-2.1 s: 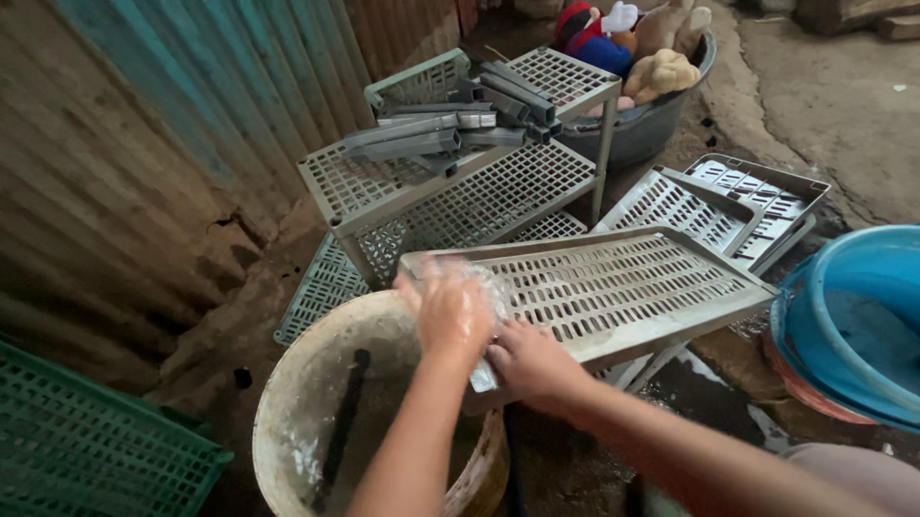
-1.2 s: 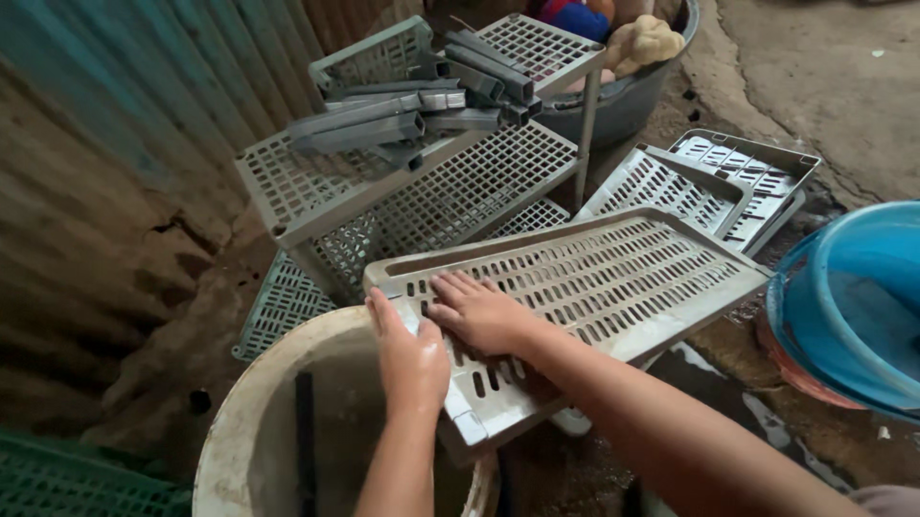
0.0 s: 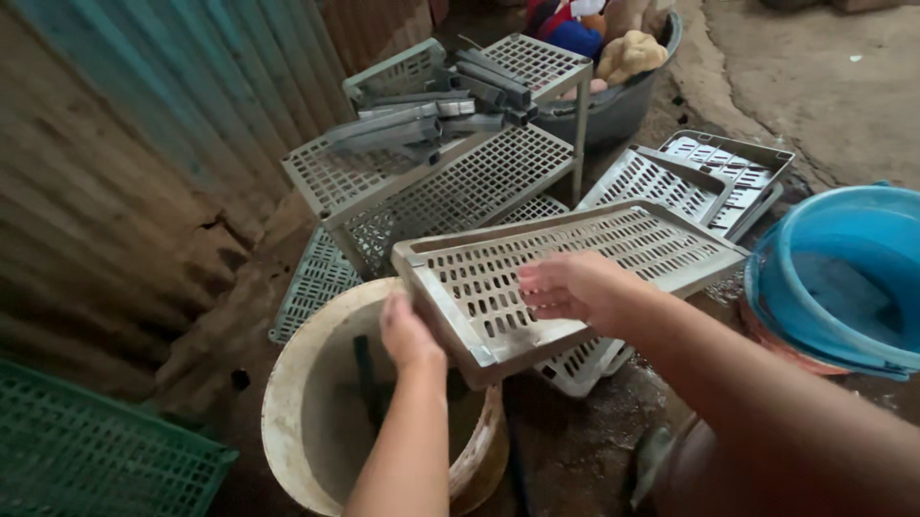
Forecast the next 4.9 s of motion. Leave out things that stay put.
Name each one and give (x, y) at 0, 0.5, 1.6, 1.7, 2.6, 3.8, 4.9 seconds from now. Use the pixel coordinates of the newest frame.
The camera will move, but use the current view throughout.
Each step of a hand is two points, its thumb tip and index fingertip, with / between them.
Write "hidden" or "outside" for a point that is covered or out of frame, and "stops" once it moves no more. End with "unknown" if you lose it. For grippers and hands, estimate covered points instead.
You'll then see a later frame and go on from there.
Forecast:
left hand: (405, 288)/(404, 281) (376, 376)/(371, 373) (373, 269)/(389, 261) (363, 310)/(380, 301) (381, 362)/(398, 363) (318, 334)/(362, 315) (402, 262)/(409, 241)
right hand: (531, 263)/(515, 271) (503, 277)/(490, 288) (500, 214)/(477, 247) (499, 218)/(480, 242) (397, 341)/(396, 359) (368, 279)/(346, 297) (412, 217)/(410, 231)

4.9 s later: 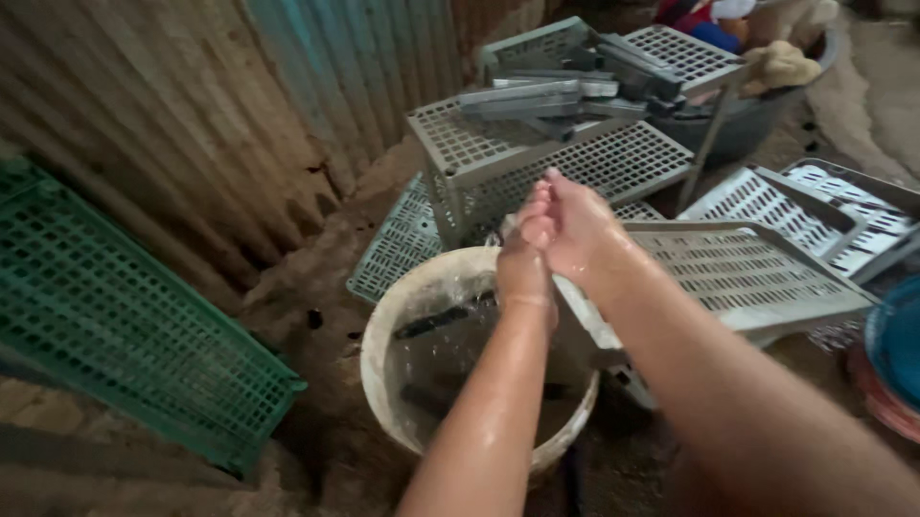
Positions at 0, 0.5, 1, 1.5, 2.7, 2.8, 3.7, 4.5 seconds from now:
gray slotted plastic shelf tray: (704, 277) (692, 282) (692, 279) (732, 275) (685, 275) (687, 277) (701, 293) (686, 293)
left hand: (537, 228)/(544, 209) (558, 266)/(534, 270) (486, 323)/(500, 331) (725, 253)/(727, 259) (557, 286)/(507, 245) (557, 286)/(508, 245) (574, 314)/(513, 283) (465, 269)/(482, 274)
right hand: (547, 187)/(545, 200) (619, 313)/(609, 288) (652, 304)/(656, 329) (705, 253)/(682, 250) (677, 308)/(741, 333) (699, 298)/(771, 318) (629, 288)/(620, 277) (595, 258)/(585, 264)

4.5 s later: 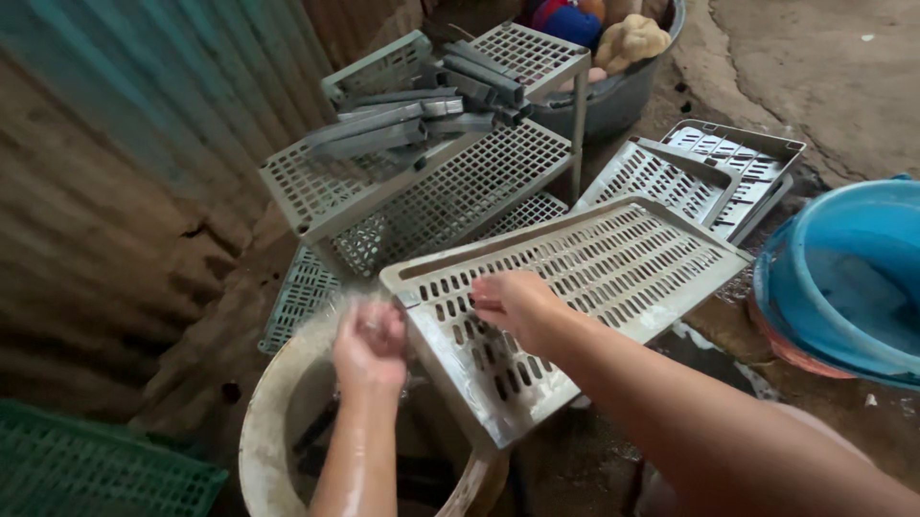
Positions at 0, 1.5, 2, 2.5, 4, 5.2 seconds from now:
gray slotted plastic shelf tray: (568, 299) (557, 268) (557, 270) (566, 261) (586, 265) (595, 273)
left hand: (359, 316)/(381, 315) (439, 292)/(381, 273) (437, 294)/(382, 276) (400, 305)/(385, 304) (424, 211)/(448, 209) (477, 231)/(489, 235)
right hand: (480, 279)/(474, 286) (452, 261)/(456, 244) (484, 242)/(520, 211) (477, 283)/(490, 281) (508, 251)/(494, 255) (579, 209)/(558, 210)

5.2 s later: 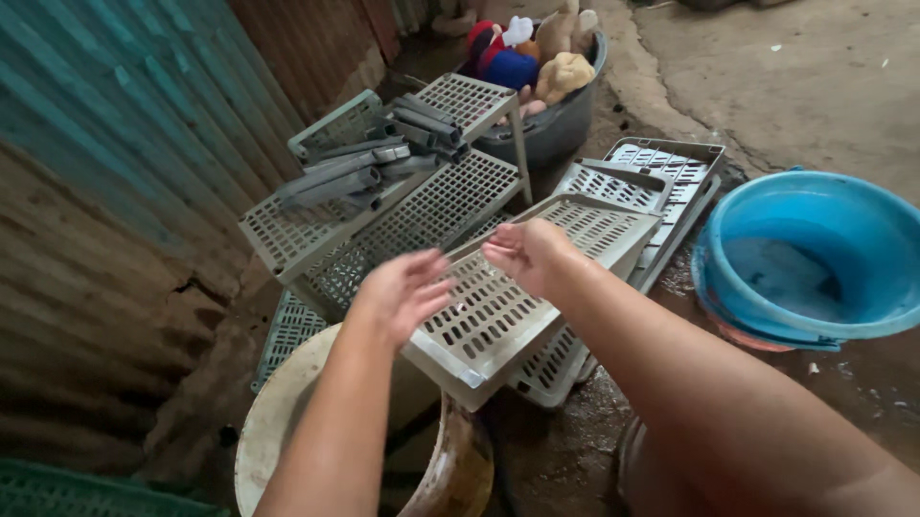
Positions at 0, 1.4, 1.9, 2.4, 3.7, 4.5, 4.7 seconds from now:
gray slotted plastic shelf tray: (525, 283) (514, 290) (518, 288) (523, 281) (503, 302) stops
left hand: (420, 260)/(435, 262) (347, 435)/(355, 429) (479, 357)/(477, 312) (479, 397)/(479, 333) (356, 302)/(371, 332) (335, 379)/(363, 370) (343, 320)/(374, 322)
right hand: (506, 231)/(492, 233) (532, 232)/(532, 231) (518, 231)/(523, 231) (559, 205)/(556, 209) (552, 244)/(544, 244) (493, 292)/(497, 288) (487, 290)/(490, 285)

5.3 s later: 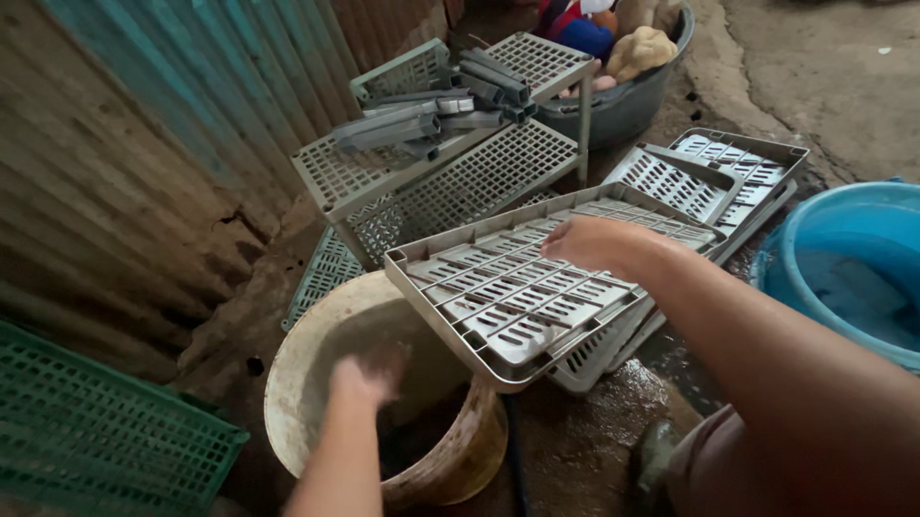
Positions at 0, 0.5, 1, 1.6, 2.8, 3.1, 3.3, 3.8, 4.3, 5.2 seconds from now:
left hand: (359, 347)/(373, 342) (386, 234)/(409, 232) (365, 378)/(377, 373) (435, 263)/(454, 269) (404, 247)/(410, 245) (368, 362)/(376, 361) (362, 365)/(370, 357) (502, 158)/(522, 152) (359, 320)/(366, 318) (486, 176)/(488, 169)
right hand: (542, 255)/(541, 253) (539, 258)/(540, 258) (539, 265)/(537, 263) (566, 251)/(564, 246) (581, 249)/(580, 246) (570, 247)/(567, 245) (565, 249)/(563, 244) (541, 217)/(530, 220) (555, 209)/(557, 206) (558, 197)/(561, 187)

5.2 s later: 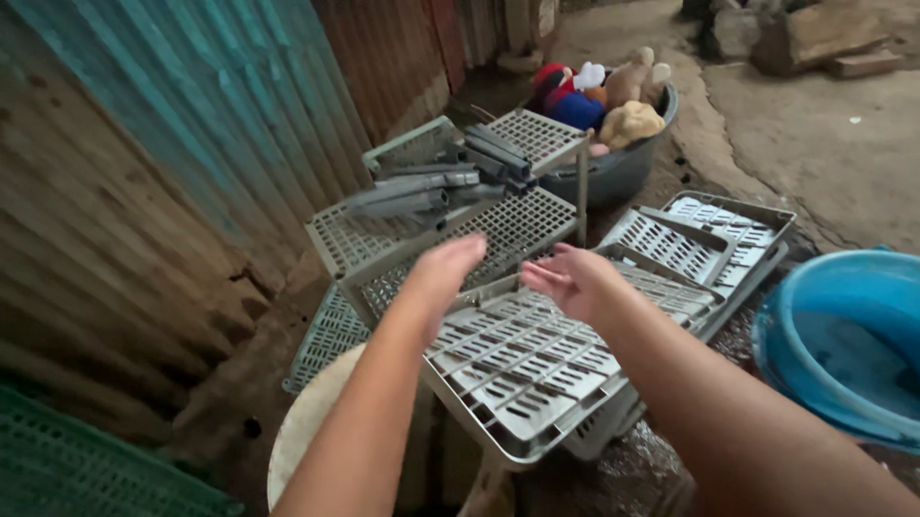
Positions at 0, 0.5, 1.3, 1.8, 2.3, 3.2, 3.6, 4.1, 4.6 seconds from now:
gray slotted plastic shelf tray: (561, 342) (542, 329) (515, 327) (513, 328) (508, 319) (566, 328) (555, 344) (566, 357) (570, 366)
short dark gray square tube: hidden hidden hidden hidden hidden (481, 307) (532, 318) (502, 331) (454, 334)
left hand: (478, 246)/(480, 236) (438, 268)/(432, 259) (408, 293)/(407, 288) (401, 305)/(401, 305) (401, 302)/(400, 299) (433, 337)/(420, 335) (459, 358)/(407, 343) (450, 372)/(411, 345) (451, 389)/(431, 357)
right hand: (547, 260)/(550, 249) (509, 196)/(503, 182) (448, 159)/(465, 143) (455, 156)/(469, 150) (454, 147)/(459, 143) (487, 289)/(489, 298) (543, 309)/(553, 302) (505, 314)/(519, 299) (464, 317)/(468, 303)

